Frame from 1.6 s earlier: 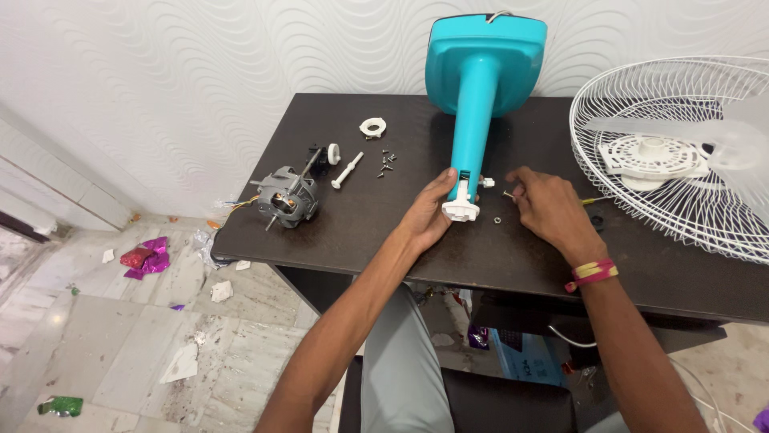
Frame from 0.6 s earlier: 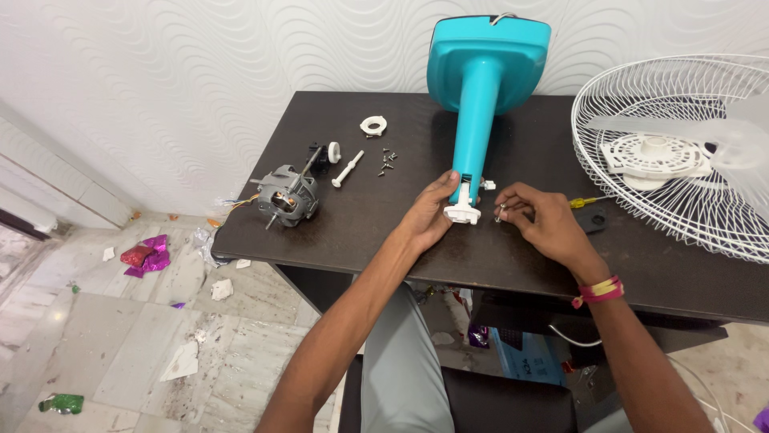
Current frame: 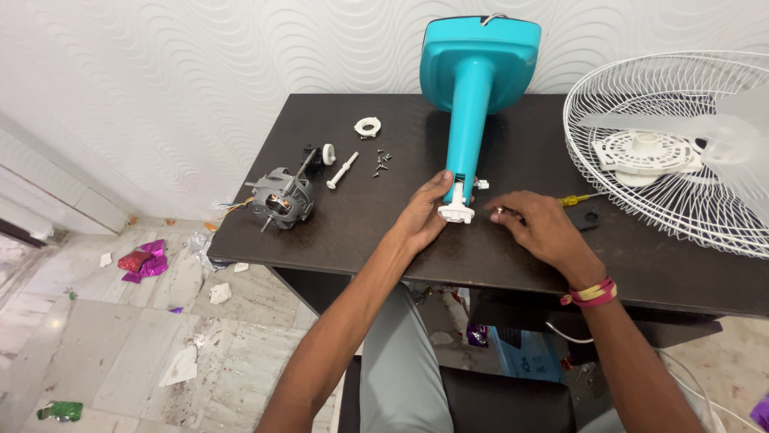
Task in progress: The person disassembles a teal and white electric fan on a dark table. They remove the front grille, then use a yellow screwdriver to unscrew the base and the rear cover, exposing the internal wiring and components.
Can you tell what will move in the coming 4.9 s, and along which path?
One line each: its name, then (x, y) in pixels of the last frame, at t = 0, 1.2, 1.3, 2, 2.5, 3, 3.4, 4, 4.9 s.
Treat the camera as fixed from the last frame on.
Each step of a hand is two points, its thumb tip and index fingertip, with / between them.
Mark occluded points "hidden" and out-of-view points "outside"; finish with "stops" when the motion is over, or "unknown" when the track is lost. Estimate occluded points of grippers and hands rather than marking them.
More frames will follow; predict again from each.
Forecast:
long metal bolt: (500, 212) (507, 228) (507, 221) (511, 190) (500, 195) (498, 197) stops
left hand: (449, 172)/(468, 173) (481, 192)/(459, 161) (483, 193)/(459, 160) (495, 211)/(486, 181) (489, 198)/(493, 189) (487, 197)/(488, 192) stops
right hand: (494, 216)/(492, 206) (520, 230)/(519, 218) (520, 225)/(521, 217) (523, 190)/(523, 180) (518, 194)/(510, 200) (511, 201)/(507, 200) (516, 198)/(521, 188) (506, 207)/(510, 189) (508, 208)/(517, 193)

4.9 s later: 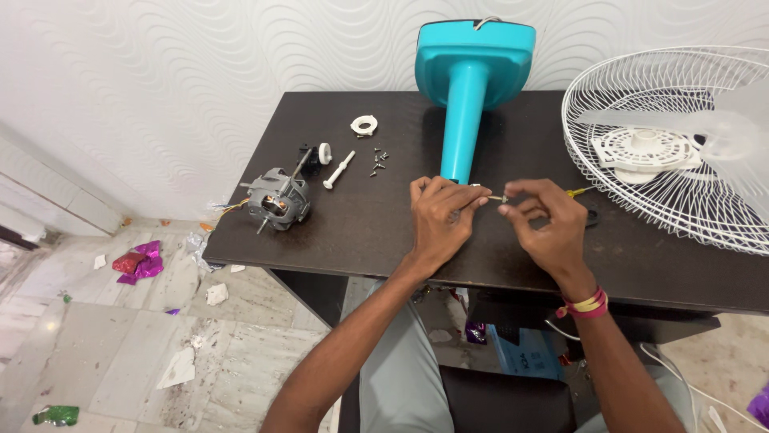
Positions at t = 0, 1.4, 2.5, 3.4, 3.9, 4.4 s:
long metal bolt: (496, 198) (497, 199) (361, 158) (363, 174) stops
left hand: (485, 198)/(488, 192) (485, 198)/(487, 193) (363, 167)/(359, 162) (430, 176)/(427, 171) (452, 170)/(445, 179) (454, 172)/(455, 181)
right hand: (506, 205)/(514, 189) (505, 203)/(509, 191) (505, 201)/(505, 206) (502, 196)/(501, 196) (477, 185)/(472, 202) (492, 186)/(486, 174)

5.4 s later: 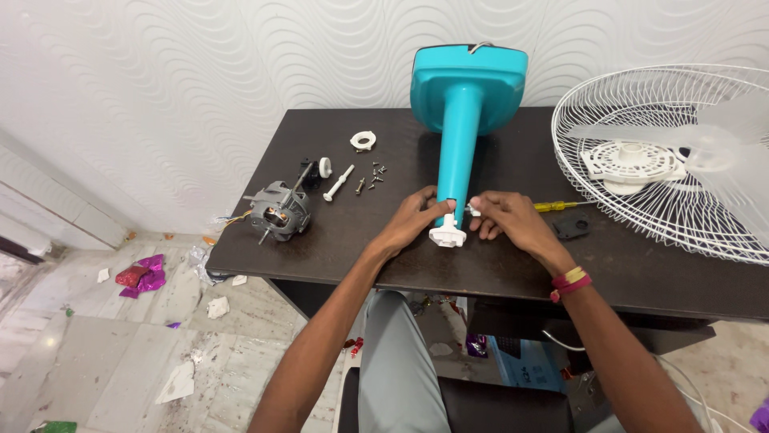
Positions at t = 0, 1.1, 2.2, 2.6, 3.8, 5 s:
white plastic knob screw: (473, 210) (480, 210) (482, 218) (482, 214) (492, 215) (474, 232)
white plastic pivot bracket: (448, 233) (451, 238) (453, 240) (454, 240) (454, 239) (485, 206)
right hand: (475, 202)/(470, 213) (475, 221)/(476, 212) (489, 222)/(480, 206) (476, 221)/(480, 212) (485, 225)/(493, 205) (486, 221)/(499, 198)

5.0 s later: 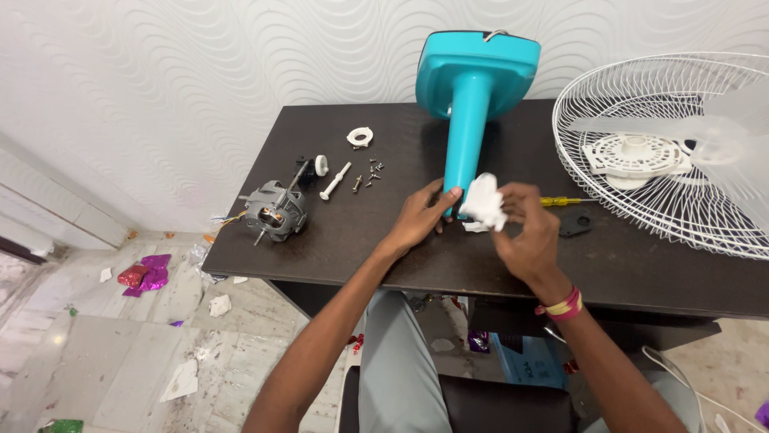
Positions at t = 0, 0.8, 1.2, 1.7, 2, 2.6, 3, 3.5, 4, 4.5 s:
white plastic knob screw: (473, 226) (473, 226) (473, 226) (473, 226) (473, 228) (472, 234) (450, 243) (406, 219) (370, 199) hidden
white plastic pivot bracket: (483, 201) (474, 204) (396, 204) (344, 215) (340, 211) (337, 210) (337, 210) (328, 207) (323, 195) (324, 190)
left hand: (461, 191)/(459, 186) (475, 233)/(458, 172) (409, 217)/(384, 181) (331, 218)/(332, 198) (323, 219)/(329, 195) (382, 232)/(383, 216) (442, 251)/(441, 239) (378, 208)/(373, 207) (368, 205)/(372, 194) (374, 200)/(366, 198)
right hand: (485, 215)/(498, 191) (485, 212)/(495, 189) (472, 221)/(482, 193) (478, 223)/(487, 200) (466, 236)/(482, 211) (473, 244)/(478, 230) (465, 248)/(458, 231) (466, 243)/(463, 233) stops

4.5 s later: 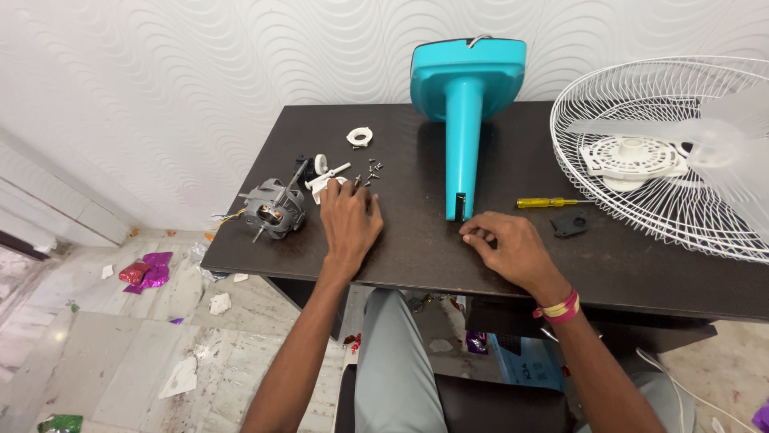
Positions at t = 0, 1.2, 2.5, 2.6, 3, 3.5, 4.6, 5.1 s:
teal fan base with neck: (465, 102) (480, 126) (465, 132) (463, 126) (473, 117) (463, 137) (490, 123) (493, 119)
yellow screwdriver: (547, 202) (547, 202) (547, 202) (547, 202) (547, 202) (527, 203) (484, 209) (480, 203)
left hand: (373, 199)/(365, 197) (466, 201)/(470, 204) (350, 125)/(377, 132) (353, 125)/(372, 129) (432, 166)/(412, 104) (420, 140)/(421, 127) (463, 190)/(455, 167) (464, 196)/(462, 167)
right hand: (466, 239)/(464, 231) (481, 229)/(514, 169) (557, 197)/(520, 185) (549, 187)/(533, 170) (520, 210)/(536, 188) (524, 203)/(536, 196) (509, 199)/(516, 196) (504, 200)/(511, 197)

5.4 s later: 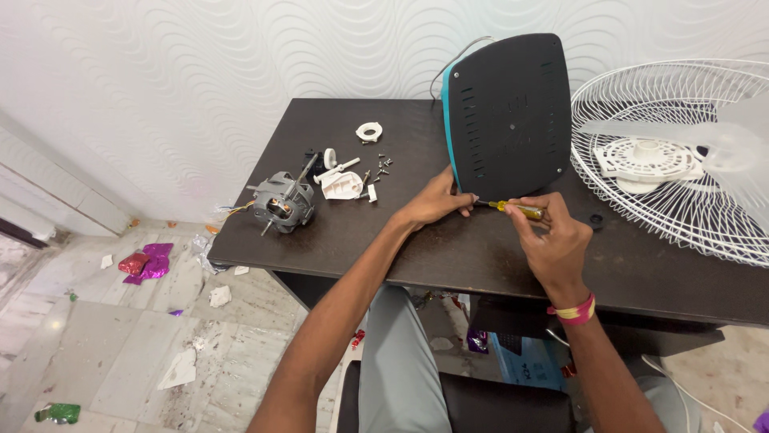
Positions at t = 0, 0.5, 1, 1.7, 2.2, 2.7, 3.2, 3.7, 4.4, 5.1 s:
left hand: (474, 198)/(474, 163) (474, 198)/(472, 160) (475, 199)/(472, 159) (470, 170)/(468, 155) (472, 170)/(468, 156) (473, 172)/(469, 155) stops
right hand: (511, 205)/(522, 203) (510, 207)/(523, 206) (506, 209)/(520, 205) (500, 217)/(511, 212) (498, 225)/(515, 213) (513, 224)/(508, 220) (508, 215)/(518, 204) (510, 226)/(510, 208) (520, 199)/(535, 182) (496, 212)/(500, 205)

